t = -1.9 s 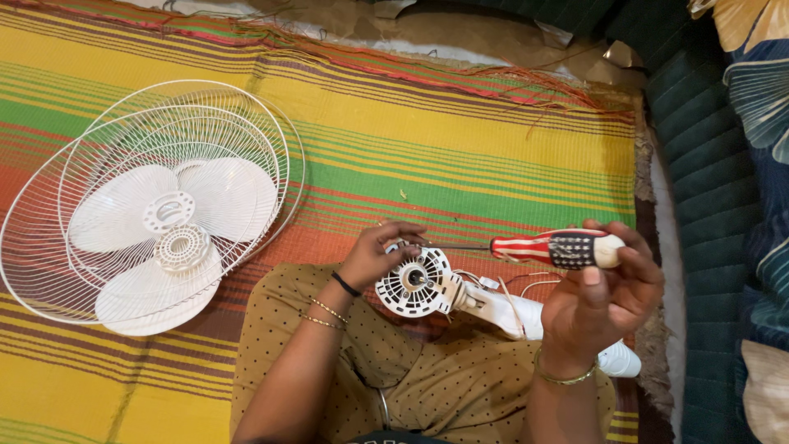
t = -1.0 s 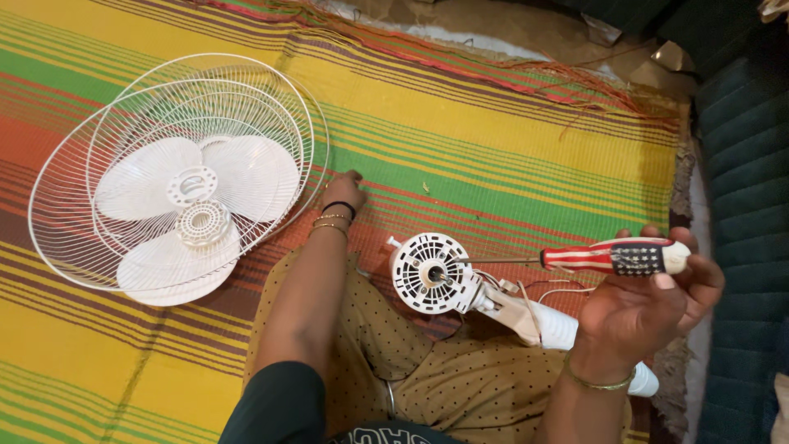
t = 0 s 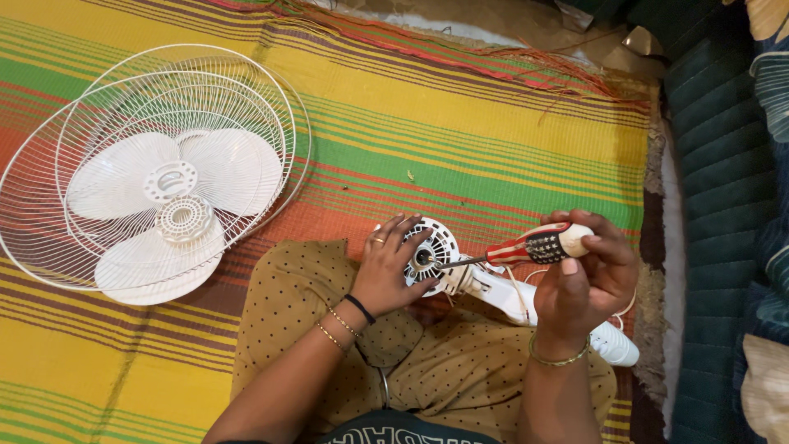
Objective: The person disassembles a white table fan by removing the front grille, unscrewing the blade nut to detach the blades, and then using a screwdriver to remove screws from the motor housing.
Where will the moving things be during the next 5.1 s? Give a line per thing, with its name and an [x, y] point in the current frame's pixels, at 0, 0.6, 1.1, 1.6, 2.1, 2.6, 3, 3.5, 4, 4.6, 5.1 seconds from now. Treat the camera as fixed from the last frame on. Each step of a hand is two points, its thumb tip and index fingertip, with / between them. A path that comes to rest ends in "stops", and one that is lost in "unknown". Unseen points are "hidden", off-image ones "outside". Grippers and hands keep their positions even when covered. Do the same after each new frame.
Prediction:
screwdriver with American flag handle: [518, 250] [527, 242] [518, 254] [505, 262] [488, 263] [488, 262] [482, 269] [472, 260] [463, 261] [464, 281] [472, 273]
left hand: [435, 283]/[429, 229] [435, 283]/[432, 243] [435, 282]/[431, 243] [436, 281]/[430, 243] [434, 278]/[429, 243] [434, 278]/[429, 243] [434, 276]/[428, 242] [437, 282]/[433, 231] [464, 278]/[452, 244] [446, 285]/[468, 248] [457, 286]/[464, 251]
right hand: [571, 258]/[589, 239] [588, 247]/[608, 230] [578, 265]/[594, 248] [517, 260]/[553, 246] [496, 294]/[523, 247] [508, 288]/[525, 245] [490, 300]/[499, 263] [477, 309]/[489, 267] [463, 289]/[499, 265] [481, 303]/[477, 274] [474, 301]/[493, 256]

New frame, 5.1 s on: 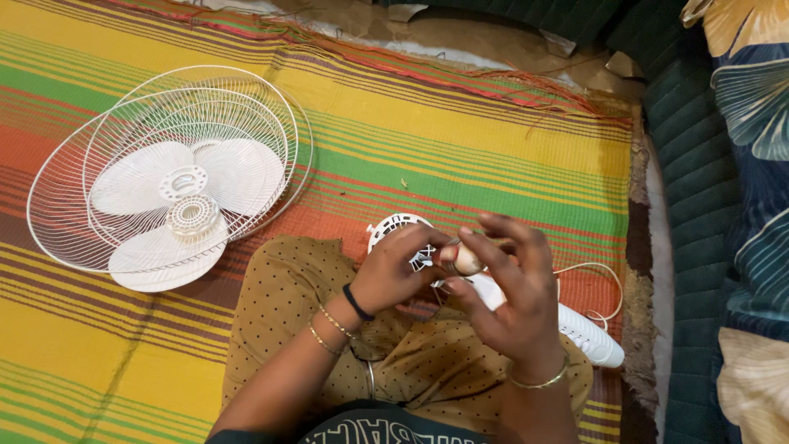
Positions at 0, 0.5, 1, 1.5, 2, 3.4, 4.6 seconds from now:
screwdriver with American flag handle: [454, 257] [452, 250] [448, 246] [462, 260] [478, 247] [486, 242] [481, 248]
left hand: [444, 274]/[449, 241] [450, 268]/[441, 237] [450, 274]/[456, 226] [441, 280]/[470, 243] [450, 275]/[447, 224] [420, 269]/[416, 229] [420, 270]/[417, 234]
right hand: [453, 277]/[468, 233] [445, 266]/[470, 219] [453, 268]/[466, 223] [456, 273]/[473, 220] [467, 257]/[499, 219] [489, 240]/[517, 210] [487, 255]/[514, 223]

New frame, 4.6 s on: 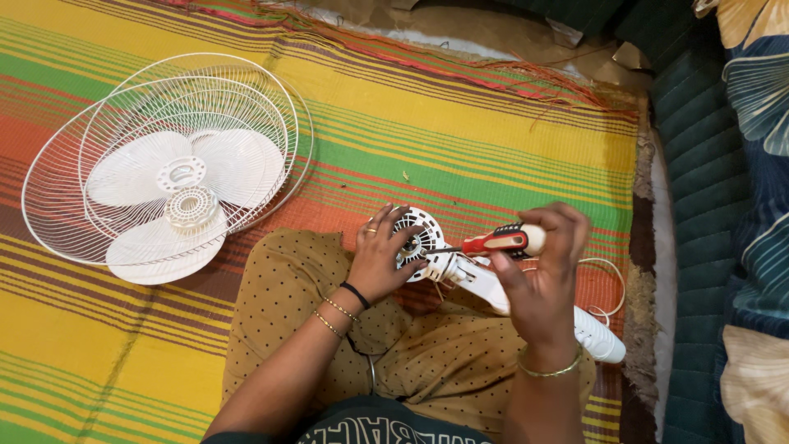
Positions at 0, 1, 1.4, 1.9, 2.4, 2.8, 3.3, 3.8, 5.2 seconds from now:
screwdriver with American flag handle: [488, 244] [474, 237] [491, 240] [490, 238] [485, 237] [475, 256] [480, 248] [476, 239] [562, 224]
left hand: [423, 265]/[420, 229] [423, 265]/[419, 230] [424, 266]/[420, 231] [423, 265]/[419, 234] [425, 266]/[418, 236] [424, 266]/[418, 236] [423, 266]/[418, 235] [423, 266]/[419, 236] [406, 242]/[405, 231]
right hand: [493, 251]/[522, 218] [453, 249]/[494, 208] [488, 234]/[533, 212] [489, 233]/[531, 211] [485, 232]/[523, 208] [472, 267]/[507, 237] [461, 260]/[506, 225] [470, 251]/[507, 209] [584, 226]/[617, 201]

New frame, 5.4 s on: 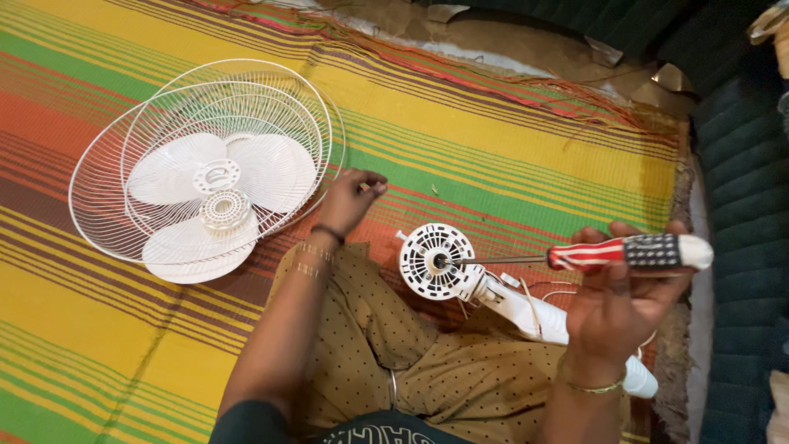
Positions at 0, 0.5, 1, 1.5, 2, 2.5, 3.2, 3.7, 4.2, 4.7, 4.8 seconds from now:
screwdriver with American flag handle: [592, 255] [521, 269] [505, 278] [494, 274] [494, 271] [491, 271] [475, 275] [473, 283] [465, 276] [469, 278] [458, 276]
left hand: [381, 189]/[380, 185] [380, 197]/[379, 191] [383, 196]/[381, 192] [412, 244]/[426, 215] [425, 286]/[447, 250] [426, 285]/[447, 251] [448, 286]/[470, 260] [454, 303]/[473, 265] [452, 296]/[467, 256] [456, 293]/[476, 247] [463, 293]/[472, 243]
right hand: [619, 264]/[669, 234] [516, 288]/[571, 241] [490, 295]/[536, 247] [479, 292]/[521, 244] [480, 287]/[521, 242] [479, 288]/[518, 242] [483, 293]/[494, 245] [482, 313]/[485, 267] [478, 312]/[488, 263] [470, 308]/[490, 264] [457, 302]/[484, 257]

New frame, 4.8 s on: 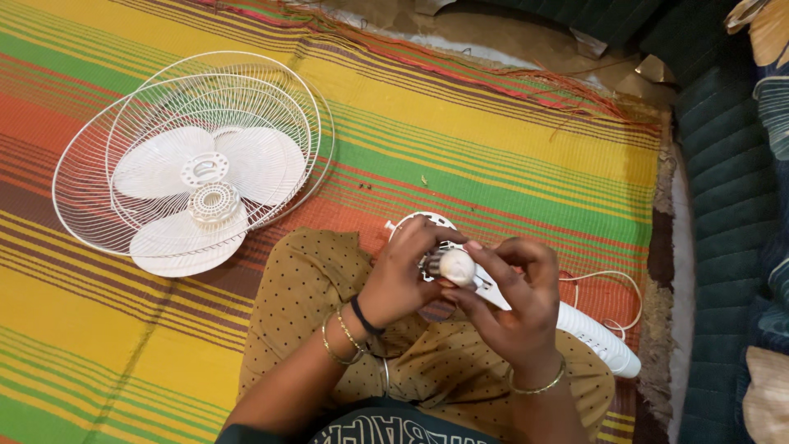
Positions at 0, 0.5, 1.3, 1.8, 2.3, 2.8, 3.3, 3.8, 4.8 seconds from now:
screwdriver with American flag handle: [446, 265] [454, 261] [463, 266] [464, 259] [452, 251] [473, 258] [473, 255] [473, 257] [522, 259]
left hand: [451, 282]/[460, 234] [463, 276]/[465, 195] [459, 282]/[461, 196] [465, 286]/[472, 204] [466, 274]/[467, 197] [464, 280]/[471, 198] [426, 246]/[419, 200] [405, 271]/[412, 226] [407, 259]/[427, 226]
right hand: [445, 290]/[471, 244] [447, 280]/[484, 233] [461, 281]/[492, 218] [461, 271]/[497, 216] [462, 269]/[488, 219] [476, 273]/[499, 216] [477, 259]/[511, 225] [483, 270]/[500, 226] [550, 280]/[582, 238]

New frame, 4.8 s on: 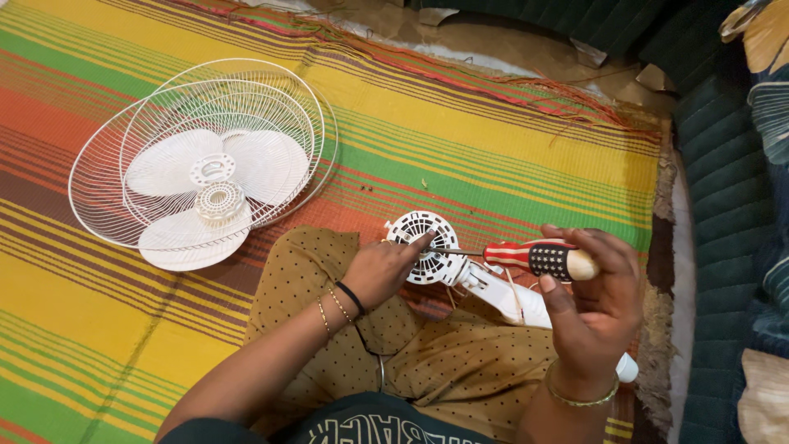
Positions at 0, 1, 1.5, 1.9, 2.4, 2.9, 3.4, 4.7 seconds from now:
screwdriver with American flag handle: [518, 255] [512, 266] [513, 268] [508, 269] [505, 276] [558, 272] [586, 262] [574, 260]
left hand: [408, 261]/[428, 229] [406, 265]/[431, 230] [401, 268]/[435, 231] [405, 268]/[441, 235] [406, 268]/[447, 257] [419, 274]/[463, 276] [427, 283]/[464, 291] [417, 276]/[438, 266]
right hand: [544, 275]/[575, 234] [534, 285]/[560, 245] [530, 283]/[557, 246] [525, 285]/[550, 247] [523, 289]/[547, 252] [583, 282]/[618, 250] [611, 272]/[657, 249] [596, 267]/[633, 245]

